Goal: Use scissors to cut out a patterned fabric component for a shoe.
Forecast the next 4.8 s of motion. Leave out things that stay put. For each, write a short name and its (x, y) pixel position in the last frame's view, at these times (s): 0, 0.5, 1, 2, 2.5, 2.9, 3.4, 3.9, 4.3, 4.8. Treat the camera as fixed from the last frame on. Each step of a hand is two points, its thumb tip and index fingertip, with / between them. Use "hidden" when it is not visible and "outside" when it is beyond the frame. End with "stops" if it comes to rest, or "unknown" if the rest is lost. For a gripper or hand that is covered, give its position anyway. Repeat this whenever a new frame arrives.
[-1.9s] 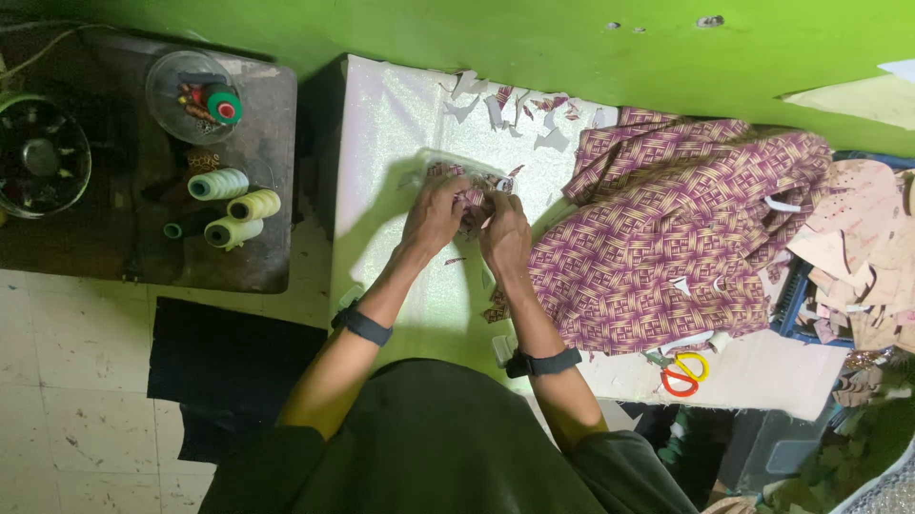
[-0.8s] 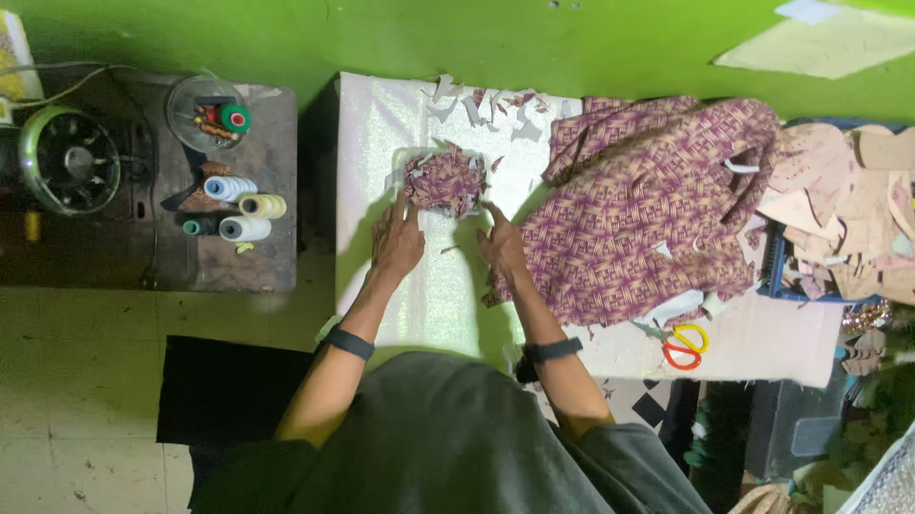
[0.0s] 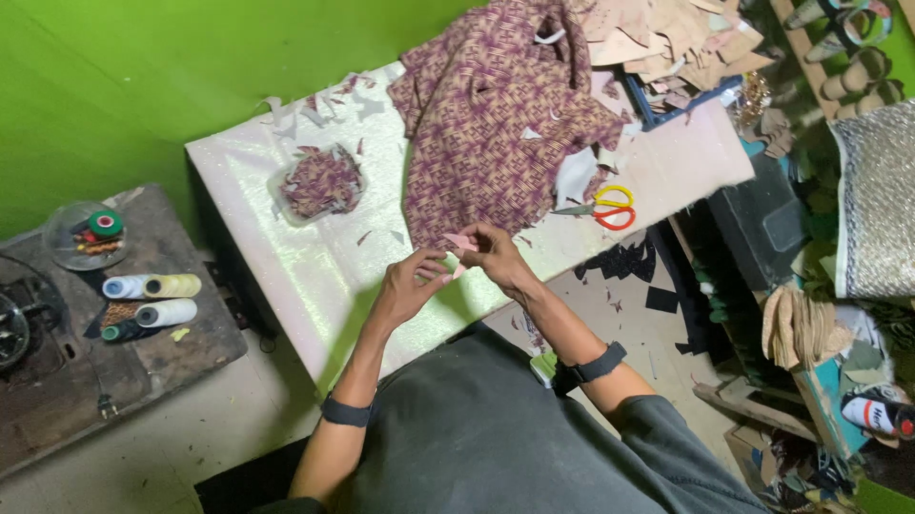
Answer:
purple patterned fabric: (493, 121) (493, 121) (493, 121) (488, 118) (477, 99) (495, 93) (534, 80) (551, 69) (548, 68) (542, 72)
pink curved template: (459, 243) (528, 227) (618, 199) (534, 179) (594, 70) (601, 78) (588, 125) (562, 144) (554, 148) (583, 129)
left hand: (448, 278)/(445, 256) (509, 241)/(512, 229) (598, 212)/(587, 199) (436, 241)/(419, 243) (384, 207)/(411, 199) (456, 157)/(472, 145) (516, 147)/(524, 146) (518, 148)/(530, 139) (522, 143)/(528, 132) (518, 150)/(527, 142)
right hand: (455, 253)/(457, 241) (532, 230)/(529, 226) (637, 217)/(625, 208) (534, 190)/(529, 198) (594, 75)/(584, 80) (594, 90)/(586, 93) (602, 141)/(587, 131) (577, 138)/(568, 136) (584, 151)/(566, 134) (577, 113)/(575, 116)

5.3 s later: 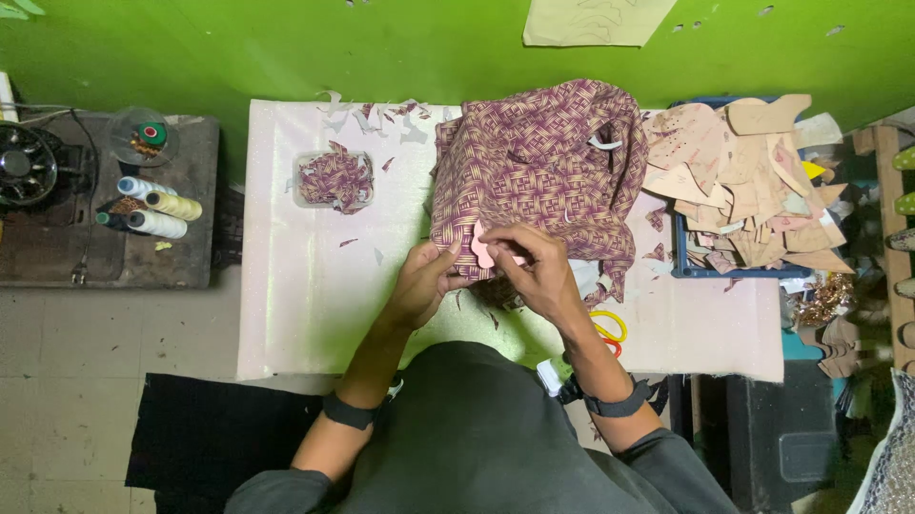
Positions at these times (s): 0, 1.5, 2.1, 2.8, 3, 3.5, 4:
left hand: (454, 244)/(473, 241) (454, 239)/(471, 235) (463, 232)/(467, 212) (462, 234)/(474, 227) (458, 233)/(467, 224) stops
right hand: (492, 251)/(486, 236) (500, 254)/(507, 246) (478, 288)/(463, 290) (504, 234)/(501, 240) stops

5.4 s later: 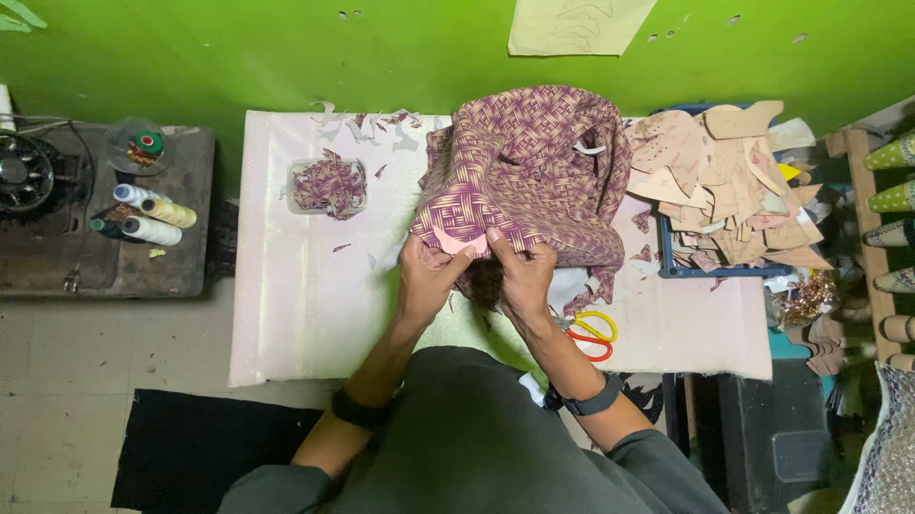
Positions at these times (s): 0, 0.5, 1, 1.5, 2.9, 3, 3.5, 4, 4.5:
purple patterned fabric: (525, 187) (525, 187) (545, 182) (565, 189) (578, 200) (570, 199) (534, 194) (527, 193) (527, 192)
pink curved template: (459, 244) (459, 244) (457, 250) (477, 259) (475, 232) (466, 229) (437, 237) (427, 238) (428, 240)
red and yellow handled scissors: (586, 333) (586, 333) (586, 333) (581, 323) (534, 314) (523, 309) (473, 305) (458, 302) (459, 300)
left hand: (468, 249)/(454, 223) (466, 245)/(453, 218) (466, 252)/(449, 220) (487, 260)/(468, 232) (477, 229)/(469, 200) (466, 230)/(458, 201) (442, 238)/(423, 203) (434, 238)/(410, 203) (437, 243)/(413, 208)
right hand: (493, 234)/(491, 235) (491, 238)/(488, 237) (531, 315)/(522, 302) (588, 329)/(593, 320) (574, 308)/(499, 343) (569, 310)/(486, 336) (499, 322)/(439, 315) (463, 318)/(435, 305) (465, 321)/(437, 314)

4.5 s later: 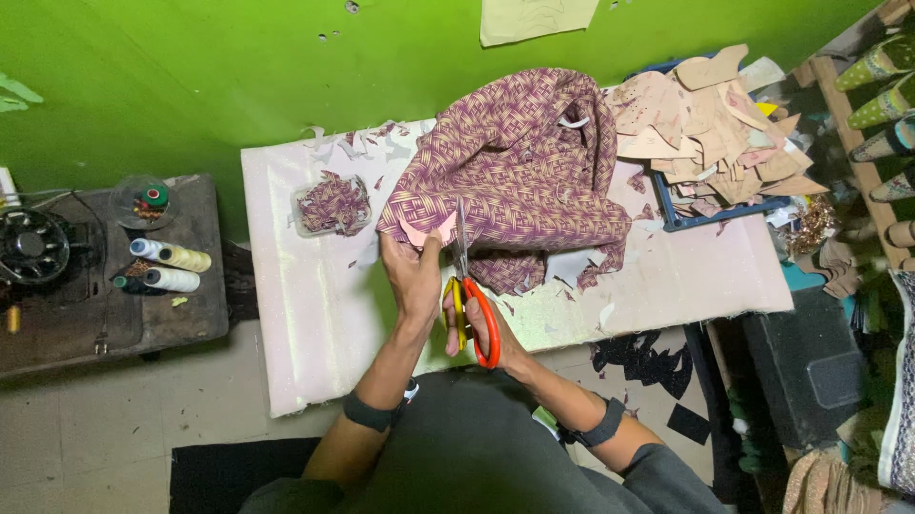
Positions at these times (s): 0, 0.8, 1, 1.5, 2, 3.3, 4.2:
purple patterned fabric: (512, 171) (514, 174) (515, 175) (510, 176) (517, 173) (558, 159) (560, 157)
pink curved template: (427, 233) (434, 238) (436, 239) (431, 237) (439, 238) (490, 233) (498, 236)
red and yellow handled scissors: (466, 286) (469, 293) (470, 294) (484, 299) (498, 291) (573, 253) (576, 253)
left hand: (437, 234)/(408, 205) (442, 238)/(415, 212) (445, 239)/(419, 214) (439, 238)/(415, 199) (443, 240)/(427, 198) (499, 240)/(486, 188) (504, 245)/(494, 188)
right hand: (475, 303)/(448, 306) (482, 302)/(451, 312) (481, 307)/(451, 315) (497, 306)/(474, 325) (535, 302)/(488, 315) (624, 269)/(573, 279) (641, 274)/(583, 267)

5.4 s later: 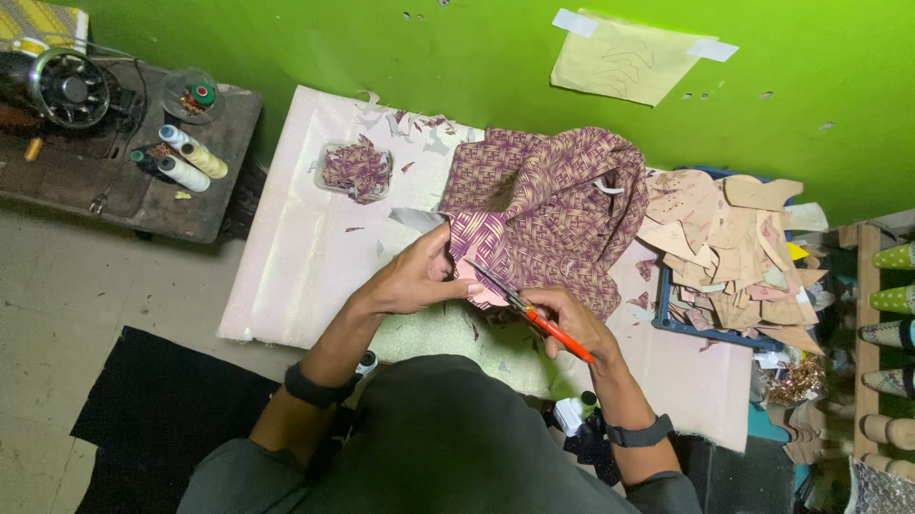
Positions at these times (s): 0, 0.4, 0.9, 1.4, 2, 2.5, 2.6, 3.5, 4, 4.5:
purple patterned fabric: (543, 218) (543, 219) (536, 220) (533, 218) (534, 221) (537, 221) (536, 223) (505, 223) stops
pink curved template: (475, 283) (480, 282) (477, 279) (480, 277) (461, 297) (448, 315) (447, 316) (336, 289) (401, 289) (421, 263)
red and yellow handled scissors: (526, 310) (520, 312) (507, 310) (502, 308) (511, 312) (516, 316) (519, 318) (503, 261) (464, 242) (496, 233)
small patterned fabric cutout: hidden hidden hidden hidden hidden hidden hidden (336, 278) (395, 282) (429, 267)
left hand: (476, 288)/(488, 228) (478, 285)/(483, 232) (478, 283)/(477, 225) (477, 283)/(467, 248) (457, 308)/(476, 257) (440, 330)/(460, 293) (441, 329)/(466, 298) (329, 310)/(345, 267) (400, 294)/(391, 202) (404, 237)/(425, 246)
right hand: (551, 356)/(533, 325) (537, 354)/(495, 309) (530, 349)/(497, 328) (521, 344)/(489, 330) (546, 341)/(502, 332) (566, 346)/(517, 340) (568, 344)/(526, 341) (482, 302)/(491, 288) (416, 269)/(436, 261) (443, 237)/(464, 237)

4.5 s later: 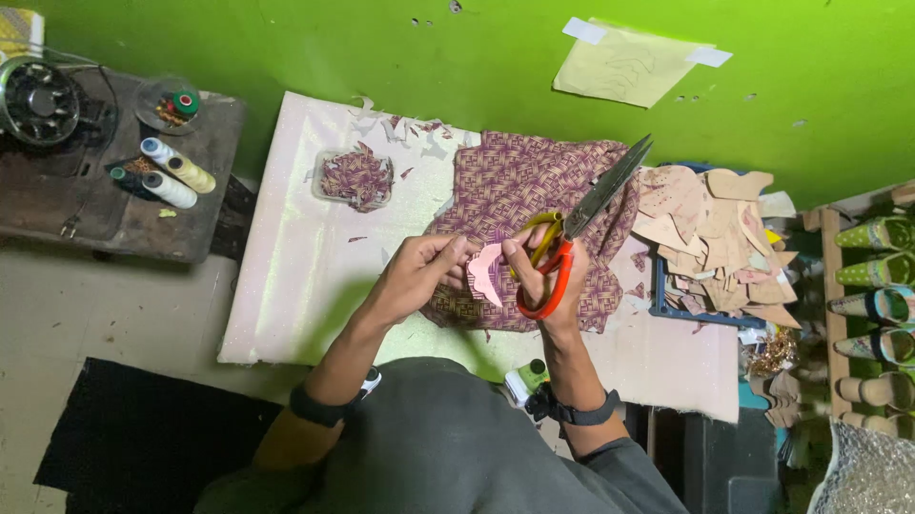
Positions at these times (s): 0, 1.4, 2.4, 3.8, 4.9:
pink curved template: (483, 271) (468, 271) (460, 269) (451, 203) (408, 188)
red and yellow handled scissors: (565, 238) (571, 267) (552, 270) (524, 290) (532, 275)
small patterned fabric cutout: (492, 274) (476, 277) (471, 277) (446, 212) (405, 199)
left hand: (463, 246)/(479, 254) (460, 257)/(471, 253) (459, 271)/(472, 247) (466, 224)/(467, 206) (425, 205)/(418, 186)
right hand: (509, 244)/(531, 244) (511, 263)/(532, 268) (498, 272)/(518, 274) (511, 324)/(500, 292) (514, 293)/(537, 283)

